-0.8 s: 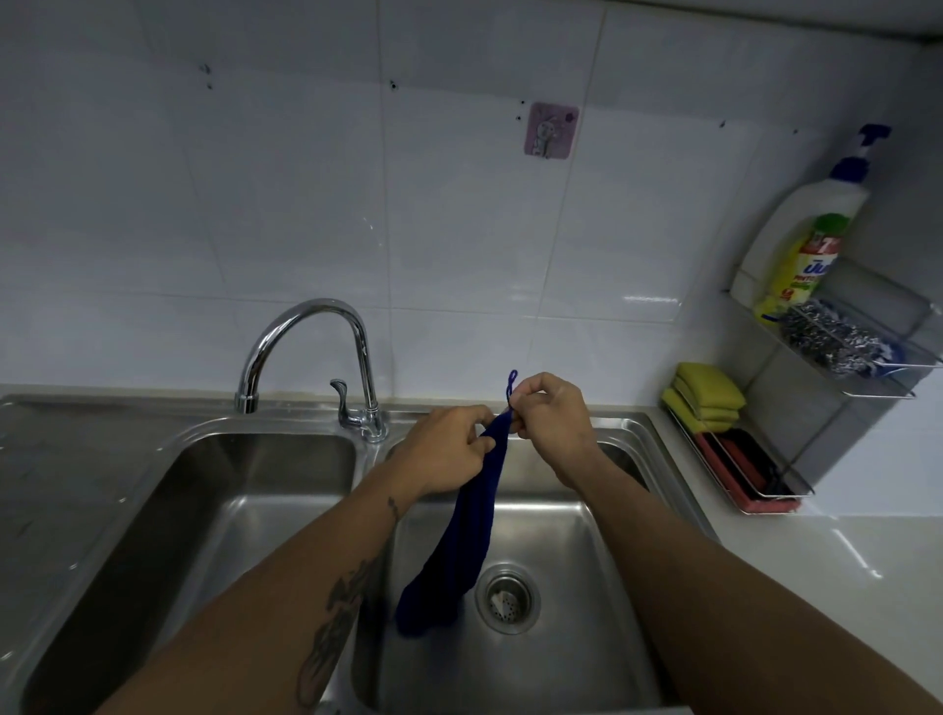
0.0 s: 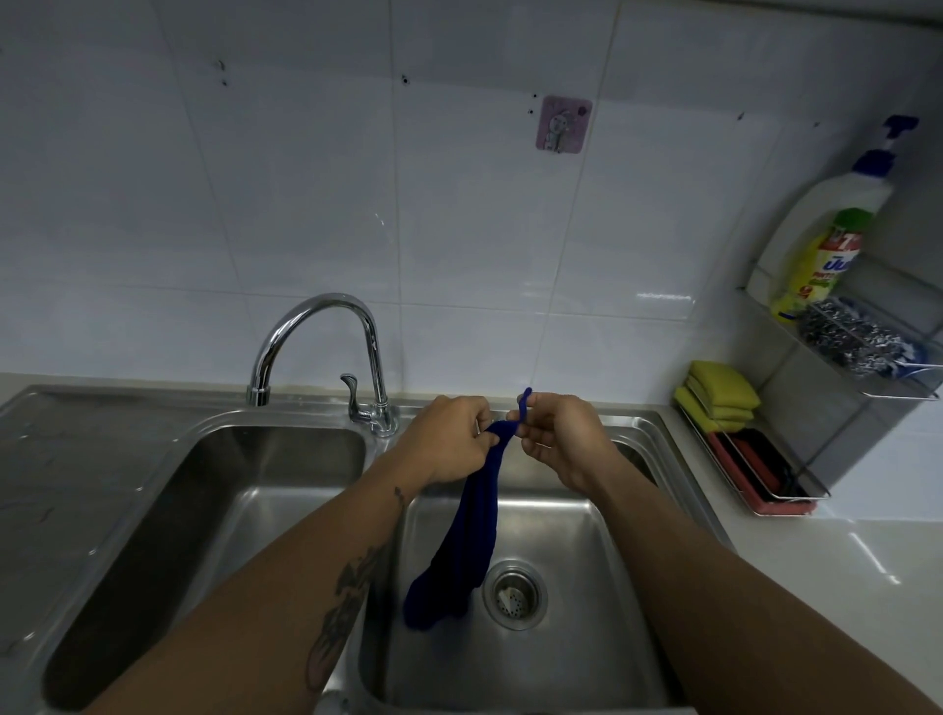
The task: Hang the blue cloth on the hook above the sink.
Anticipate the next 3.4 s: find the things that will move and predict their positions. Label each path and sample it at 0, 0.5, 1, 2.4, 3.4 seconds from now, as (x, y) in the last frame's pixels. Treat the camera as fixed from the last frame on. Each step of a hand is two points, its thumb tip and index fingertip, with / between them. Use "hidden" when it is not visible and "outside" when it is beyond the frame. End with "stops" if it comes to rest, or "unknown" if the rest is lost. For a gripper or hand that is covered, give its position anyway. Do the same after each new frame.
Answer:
dark blue cloth: (467, 543) (468, 537) (484, 436) (496, 342) (529, 359)
left hand: (495, 437)/(487, 437) (498, 434)/(488, 434) (523, 320)/(499, 326) (464, 301)/(476, 284) (490, 322)/(486, 324)
right hand: (529, 415)/(516, 408) (534, 400)/(527, 399) (559, 247)/(551, 253) (545, 231)/(537, 221) (554, 338)/(556, 322)

